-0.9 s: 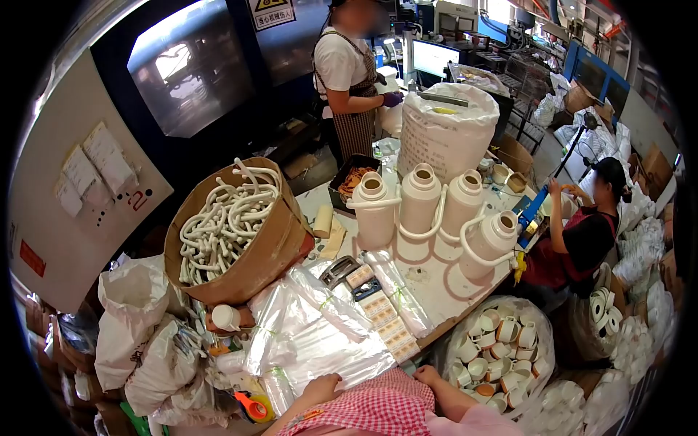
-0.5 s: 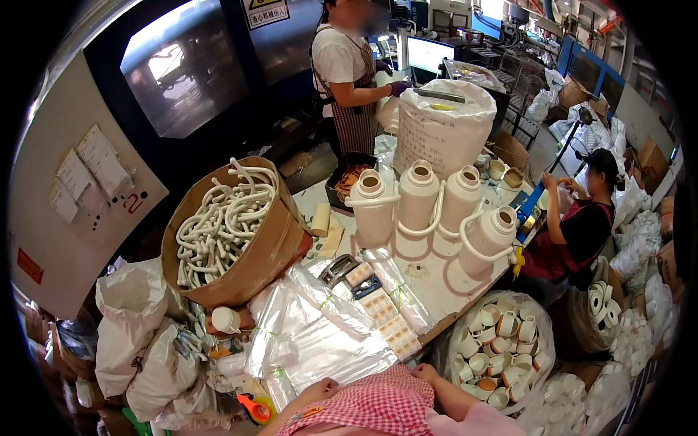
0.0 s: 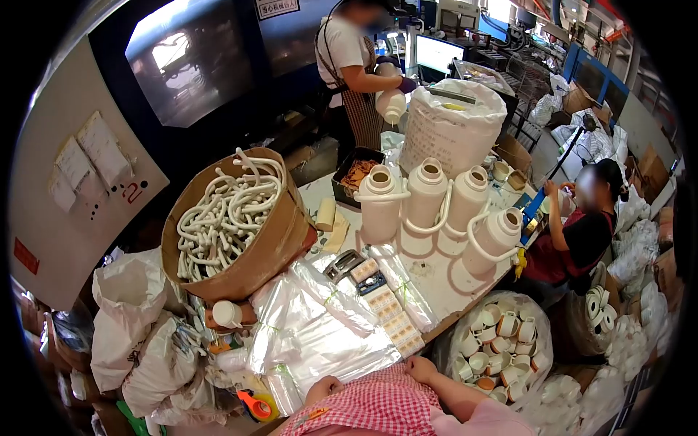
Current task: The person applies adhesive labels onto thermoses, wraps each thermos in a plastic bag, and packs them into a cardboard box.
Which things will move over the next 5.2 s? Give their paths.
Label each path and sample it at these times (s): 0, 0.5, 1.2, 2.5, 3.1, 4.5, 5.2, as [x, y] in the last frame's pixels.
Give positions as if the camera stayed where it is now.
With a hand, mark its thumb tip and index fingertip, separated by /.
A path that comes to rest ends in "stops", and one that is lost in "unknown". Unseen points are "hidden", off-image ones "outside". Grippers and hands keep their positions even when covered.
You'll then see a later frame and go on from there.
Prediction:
left hand: [341, 386]/[339, 387] [367, 396]/[361, 397] [360, 366]/[359, 367] [425, 420]/[426, 418] [405, 408]/[406, 407] [401, 405]/[401, 404] [399, 406]/[399, 405]
right hand: [404, 370]/[409, 369] [403, 381]/[407, 379] [384, 395]/[396, 375] [418, 411]/[425, 399] [416, 400]/[419, 389] [396, 392]/[399, 383] [395, 392]/[397, 384]

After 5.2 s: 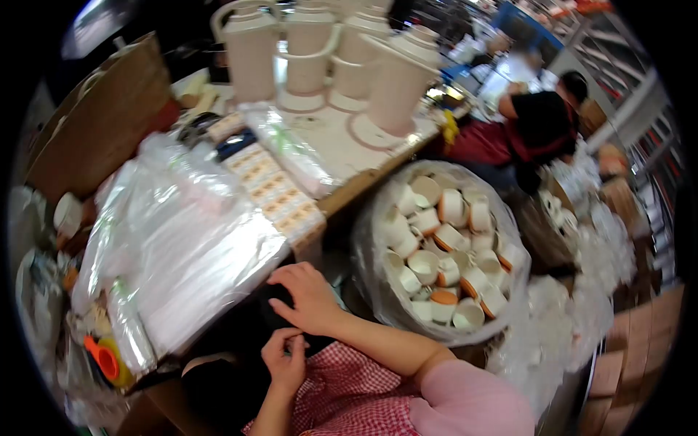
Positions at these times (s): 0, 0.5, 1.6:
right hand: [278, 301]/[277, 281] [276, 300]/[275, 281] [284, 314]/[280, 286]

